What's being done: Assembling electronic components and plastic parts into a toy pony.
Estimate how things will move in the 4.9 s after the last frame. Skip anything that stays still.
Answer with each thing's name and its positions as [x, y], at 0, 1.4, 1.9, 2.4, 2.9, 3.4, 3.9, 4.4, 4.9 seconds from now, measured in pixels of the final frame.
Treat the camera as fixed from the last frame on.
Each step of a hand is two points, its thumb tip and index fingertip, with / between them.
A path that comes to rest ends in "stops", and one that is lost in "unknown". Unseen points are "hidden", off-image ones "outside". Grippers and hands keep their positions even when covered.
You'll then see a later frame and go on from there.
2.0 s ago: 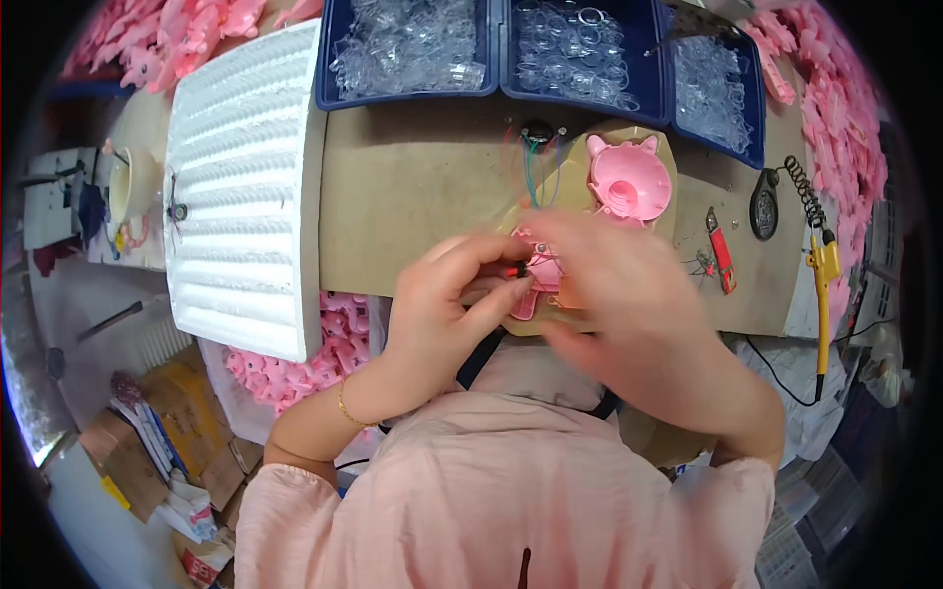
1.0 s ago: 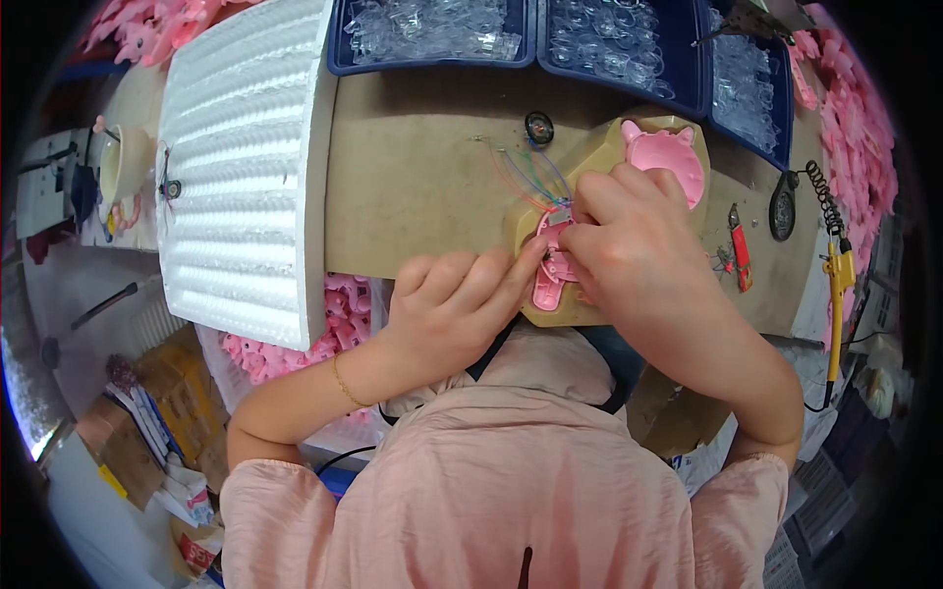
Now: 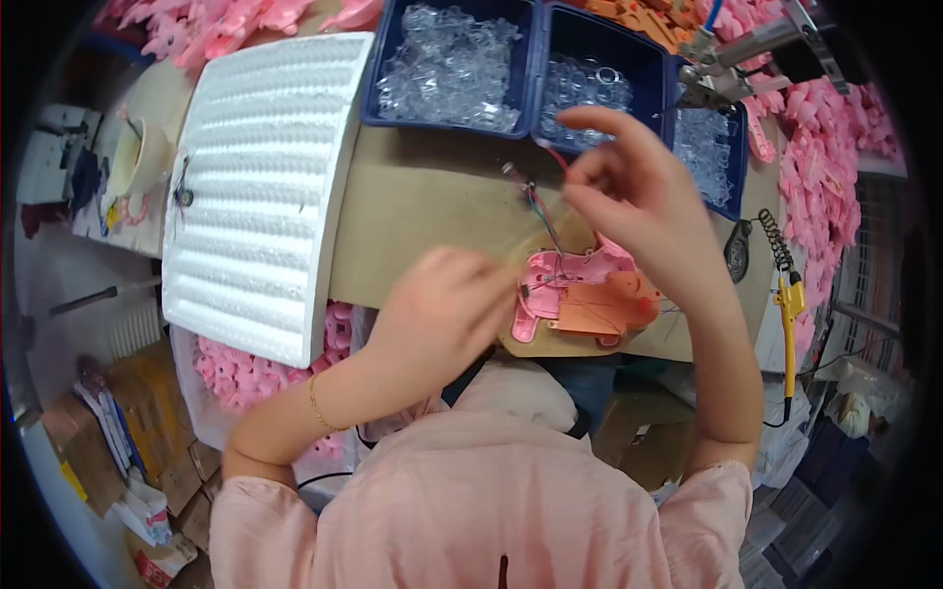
small black speaker with colored wires: [522, 180] [535, 203] [537, 204] [539, 205] [541, 206] [546, 199] stops
left hand: [509, 314]/[517, 276] [554, 253]/[544, 231] [544, 279]/[540, 250] [523, 268]/[515, 244] [602, 287]/[611, 241] [568, 261]/[561, 230] [588, 257]/[563, 216] [569, 233]/[537, 163] [572, 271]/[573, 218]
right hand: [566, 191]/[558, 143] [633, 261]/[628, 254] [604, 245]/[609, 224] [579, 233]/[575, 219] [646, 250]/[644, 227] [647, 262]/[644, 238] [646, 250]/[645, 221] [621, 239]/[621, 211] [636, 317]/[643, 300]

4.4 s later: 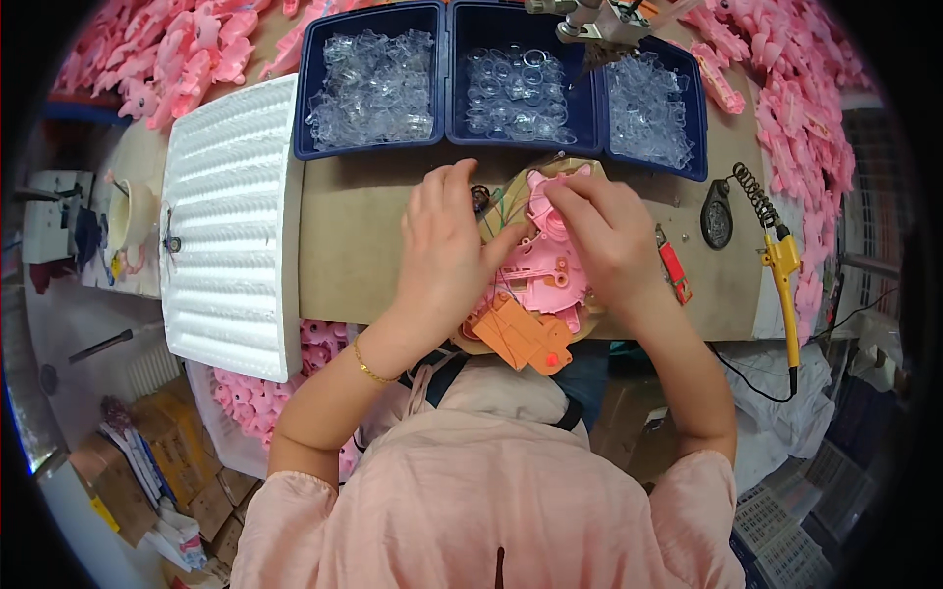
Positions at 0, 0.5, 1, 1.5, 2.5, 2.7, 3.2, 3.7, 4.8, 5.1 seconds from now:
orange plastic gearbox: [522, 334] [522, 334] [522, 334] [522, 334] [512, 333] [522, 295] [516, 284] [539, 276] stops
small black speaker with colored wires: [480, 199] [482, 198] [484, 197] [486, 196] [465, 200] [460, 200] [482, 199] [482, 199] [489, 204] [552, 178]
left hand: [517, 227]/[472, 166] [523, 264]/[514, 212] [505, 251]/[521, 212] [521, 246]/[524, 220] [515, 229]/[508, 215] [482, 207]/[482, 179] [460, 332]/[478, 302] [508, 315]/[528, 276] [513, 278]/[507, 258] [504, 267]/[499, 253]
right hand: [564, 225]/[554, 196] [588, 302]/[590, 284] [568, 298]/[567, 281] [540, 284]/[537, 269] [540, 363]/[556, 299] [558, 330]/[550, 266] [557, 325]/[529, 256] [573, 314]/[581, 265] [554, 220]/[531, 192] [569, 219]/[563, 194]

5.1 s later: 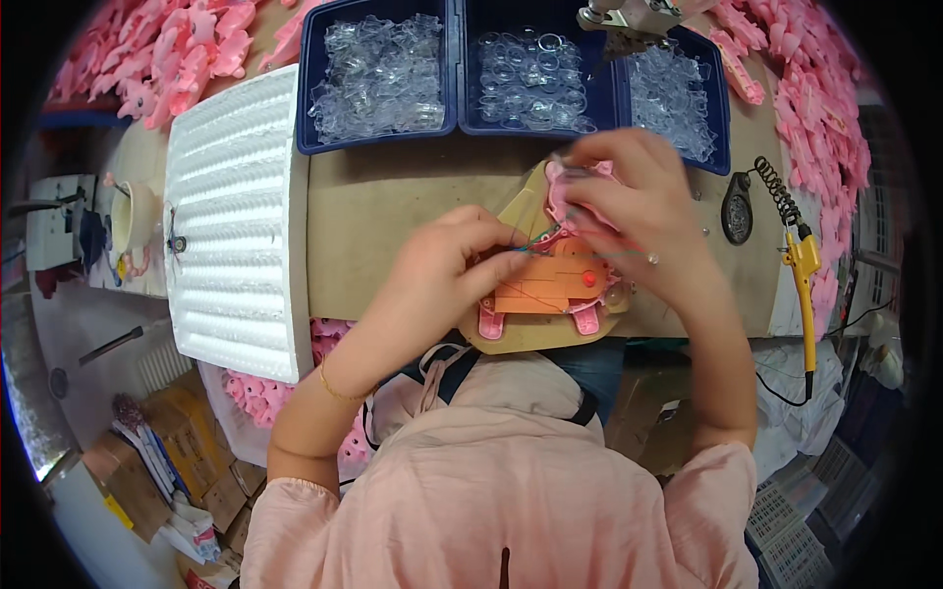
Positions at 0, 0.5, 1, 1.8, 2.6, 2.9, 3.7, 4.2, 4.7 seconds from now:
small black speaker with colored wires: [567, 169] [596, 203] [578, 216] stops
left hand: [518, 264]/[513, 248] [521, 258]/[515, 242] [518, 259]/[521, 242] [515, 324]/[537, 295] [535, 313]/[561, 296] [536, 321]/[553, 303] [525, 341]/[559, 309] [536, 336]/[566, 306] [545, 343]/[573, 310]
right hand: [586, 212]/[580, 187] [590, 205]/[598, 177] [587, 228]/[589, 208] [571, 311]/[567, 287] [629, 327]/[629, 323] [623, 316]/[630, 308] [619, 281]/[611, 266] [612, 287]/[616, 274] [623, 287]/[628, 274]

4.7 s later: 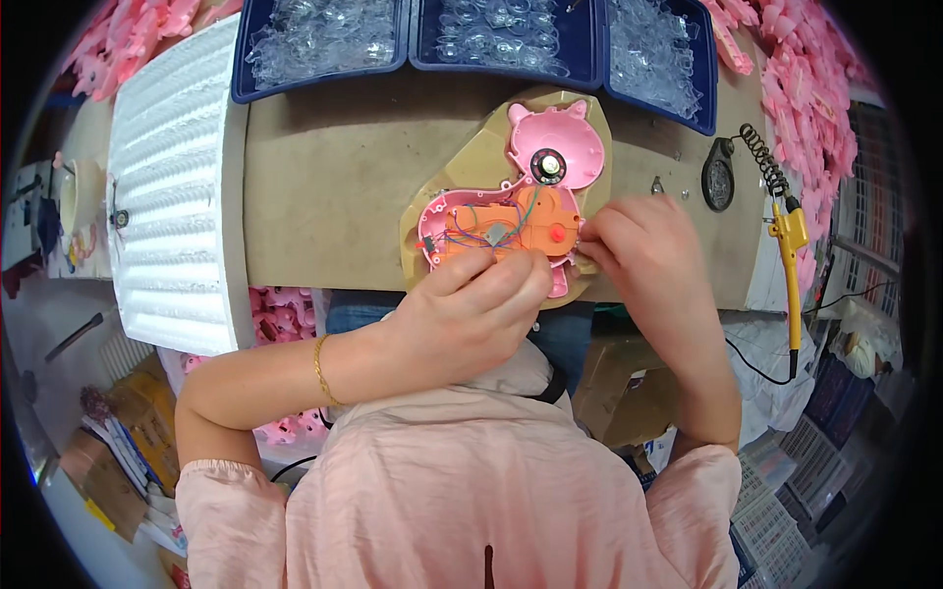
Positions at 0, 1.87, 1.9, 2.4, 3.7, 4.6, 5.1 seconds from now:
pink pony shell half with eye and legs: hidden [134, 117] [143, 132] [422, 233] [467, 192] [466, 201] [565, 216]
left hand: [503, 309]/[535, 271] [32, 221]/[47, 154] [41, 232]/[55, 164] [168, 196]/[274, 118] [460, 258]/[442, 208] [473, 270]/[452, 221] [479, 255]/[505, 185]
right hand: [593, 248]/[598, 233] [593, 280]/[602, 242] [584, 278]/[596, 242] [505, 365]/[501, 204] [523, 284]/[518, 264] [491, 270]/[501, 257] [696, 181]/[688, 117]

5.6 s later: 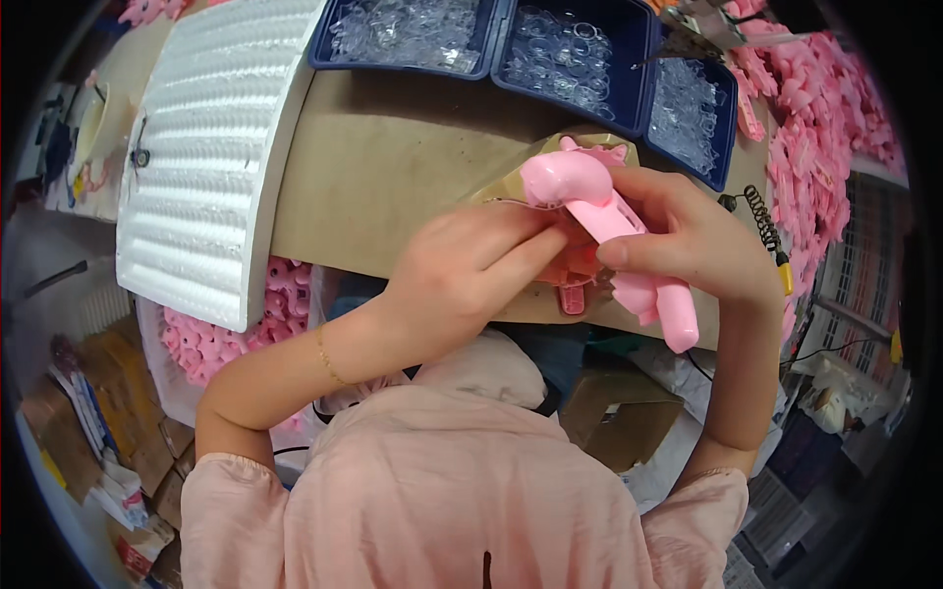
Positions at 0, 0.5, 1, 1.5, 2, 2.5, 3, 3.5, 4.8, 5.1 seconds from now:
pink pony shell half with eye and legs: [611, 228] [623, 233] [619, 232] [554, 315] [561, 330] [557, 310] [564, 320] [560, 315] [551, 241] [585, 207]
left hand: [534, 273]/[545, 244] [520, 315]/[561, 277] [524, 322]/[555, 273] [533, 328]/[569, 310] [497, 357]/[515, 352] [520, 339]/[540, 337] [540, 349]/[560, 344] [554, 347]/[577, 321] [451, 278]/[467, 242] [559, 279]/[581, 195]
right hand: [604, 261]/[567, 196] [613, 253]/[582, 200] [608, 257]/[589, 203] [562, 343]/[572, 256] [593, 208]/[603, 202] [586, 201]/[600, 193] [585, 208]/[591, 195] [559, 366]/[583, 262] [579, 304]/[540, 207] [574, 293]/[557, 226]

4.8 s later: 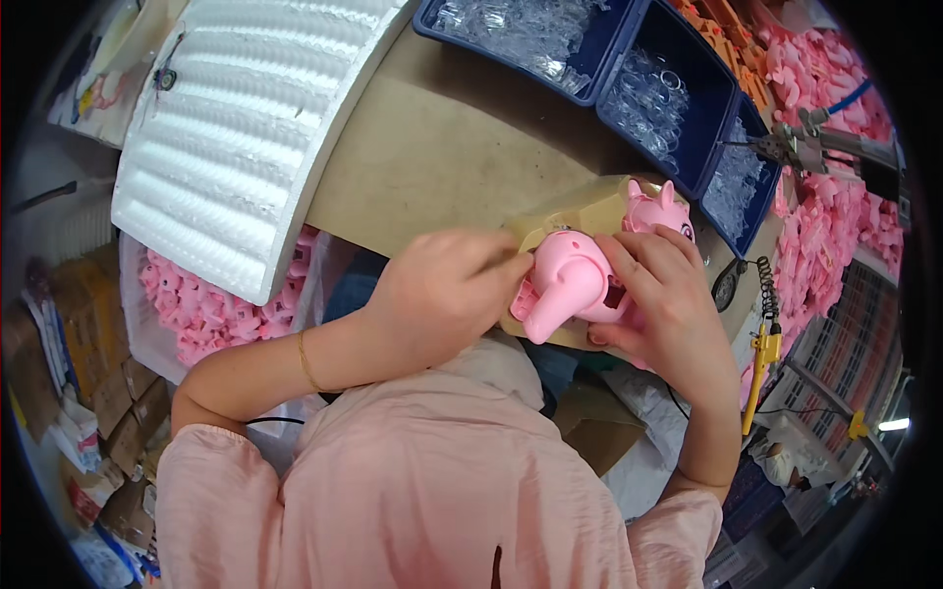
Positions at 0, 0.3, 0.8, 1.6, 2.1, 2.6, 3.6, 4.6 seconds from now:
pink pony shell half with eye and legs: [597, 272] [638, 251] [619, 266] [637, 258] stops
black and silver power screwdriver: [840, 152] [840, 152] [840, 152] [840, 152] hidden [899, 290] [893, 367] [840, 495]
left hand: [497, 288]/[525, 258] [607, 315]/[650, 248] [575, 318]/[633, 265] [596, 312]/[628, 262] [616, 321]/[630, 266] [620, 306]/[645, 237] [603, 282]/[650, 230] [598, 265]/[648, 221]
right hand: [608, 336]/[602, 243] [606, 325]/[611, 264] [593, 342]/[573, 358] [779, 200]/[758, 220] unknown

